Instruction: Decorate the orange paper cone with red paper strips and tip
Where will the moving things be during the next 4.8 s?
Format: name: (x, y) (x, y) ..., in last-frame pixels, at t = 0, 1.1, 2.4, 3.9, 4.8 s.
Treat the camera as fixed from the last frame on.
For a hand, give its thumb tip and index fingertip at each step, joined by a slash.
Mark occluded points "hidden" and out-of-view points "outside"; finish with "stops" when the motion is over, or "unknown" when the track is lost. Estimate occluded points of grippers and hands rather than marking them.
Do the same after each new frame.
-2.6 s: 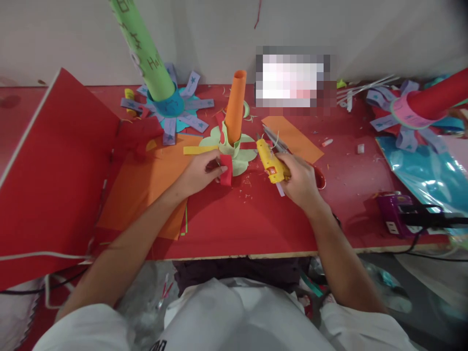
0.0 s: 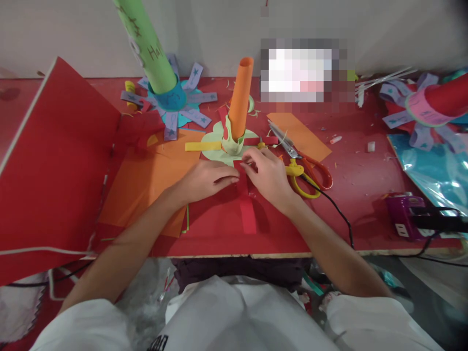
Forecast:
yellow hot glue gun: (291, 169) (291, 169) (291, 169) (274, 164) (258, 168)
left hand: (237, 180)/(237, 180) (239, 190)/(243, 191) (240, 187)/(238, 189) stops
right hand: (245, 163)/(242, 163) (243, 158)/(240, 162) (245, 167)/(234, 163) (278, 169)/(273, 156) (252, 174)/(266, 174)

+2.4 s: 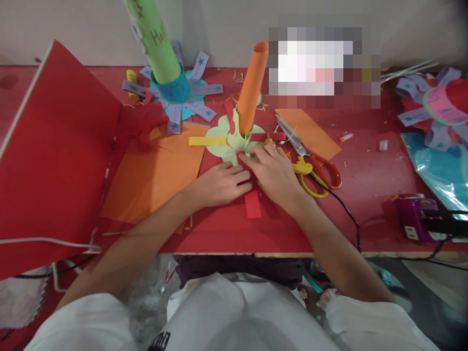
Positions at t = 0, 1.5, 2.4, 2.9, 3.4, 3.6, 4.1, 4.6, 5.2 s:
yellow hot glue gun: (300, 168) (282, 161) (265, 165) (273, 161) (288, 151) stops
red paper strip: (249, 189) (249, 184) (251, 190) (249, 185) (247, 168) (248, 168) (245, 162) (247, 167) (247, 169)
left hand: (245, 184)/(242, 186) (245, 187)/(247, 184) (245, 183)/(246, 185) (248, 193)/(245, 187) (242, 173)/(235, 179) (240, 173)/(246, 176) (246, 178)/(245, 169) (246, 179)/(242, 166) (246, 179)/(240, 165)
right hand: (251, 163)/(240, 159) (286, 166)/(281, 152) (259, 171)/(273, 172) (265, 169)/(275, 167) (277, 159)/(279, 157) (279, 156)/(282, 154) (279, 155)/(282, 152) (278, 156)/(283, 155) (277, 159)/(284, 156)

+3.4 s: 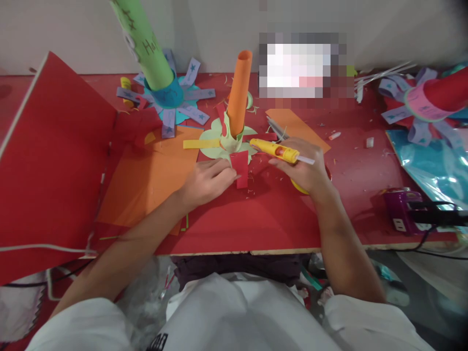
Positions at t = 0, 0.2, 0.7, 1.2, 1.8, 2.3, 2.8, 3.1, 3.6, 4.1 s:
left hand: (235, 174)/(228, 180) (233, 174)/(239, 177) (239, 178)/(238, 170) (240, 179)/(236, 166) (239, 179)/(234, 166) (232, 170)/(229, 158) (234, 173)/(231, 157) stops

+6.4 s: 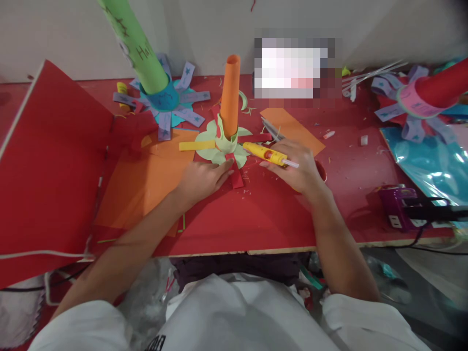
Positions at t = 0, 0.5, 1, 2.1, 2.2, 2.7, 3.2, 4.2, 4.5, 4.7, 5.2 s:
yellow hot glue gun: (268, 154) (268, 153) (269, 153) (340, 176) (345, 174) (355, 159) (350, 167) stops
left hand: (229, 170)/(229, 162) (231, 172)/(232, 165) (234, 175)/(233, 171) (227, 171)/(224, 176) (227, 171)/(223, 176) (225, 169)/(220, 175) (225, 168)/(221, 175) (187, 151)/(204, 131) (189, 154)/(195, 157) (189, 150)/(189, 158) (194, 144)/(199, 133)
right hand: (258, 163)/(268, 161) (258, 163)/(267, 160) (259, 162)/(268, 159) (321, 182)/(319, 194) (323, 183)/(317, 193) (338, 172)/(347, 165) (371, 167)/(352, 154) (274, 144)/(267, 135) (282, 146)/(277, 151) (271, 142)/(265, 140) (265, 143)/(258, 134)

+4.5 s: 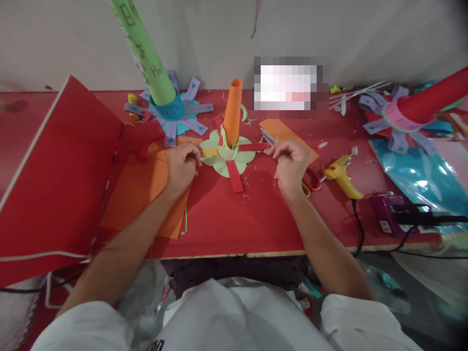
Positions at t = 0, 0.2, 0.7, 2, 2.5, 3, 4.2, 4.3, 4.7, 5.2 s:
red paper strip: (234, 176) (234, 176) (234, 176) (234, 176) (234, 176) (234, 176) (234, 176) (234, 176) (239, 175) (255, 164)
left hand: (194, 160)/(199, 162) (194, 156)/(194, 163) (198, 151)/(203, 141) (192, 133)/(200, 149) (193, 142)/(200, 145) (196, 143)/(189, 165) (214, 92)/(220, 90) (233, 81)/(238, 82) (244, 96)/(236, 91) (254, 102)/(241, 92)
right hand: (279, 154)/(275, 159) (269, 150)/(263, 149) (264, 151)/(257, 143) (271, 153)/(266, 159) (289, 133)/(276, 170) (275, 136)/(279, 172) (269, 161)/(266, 151) (271, 158)/(269, 146) (270, 155)/(267, 146) (269, 155)/(265, 149)

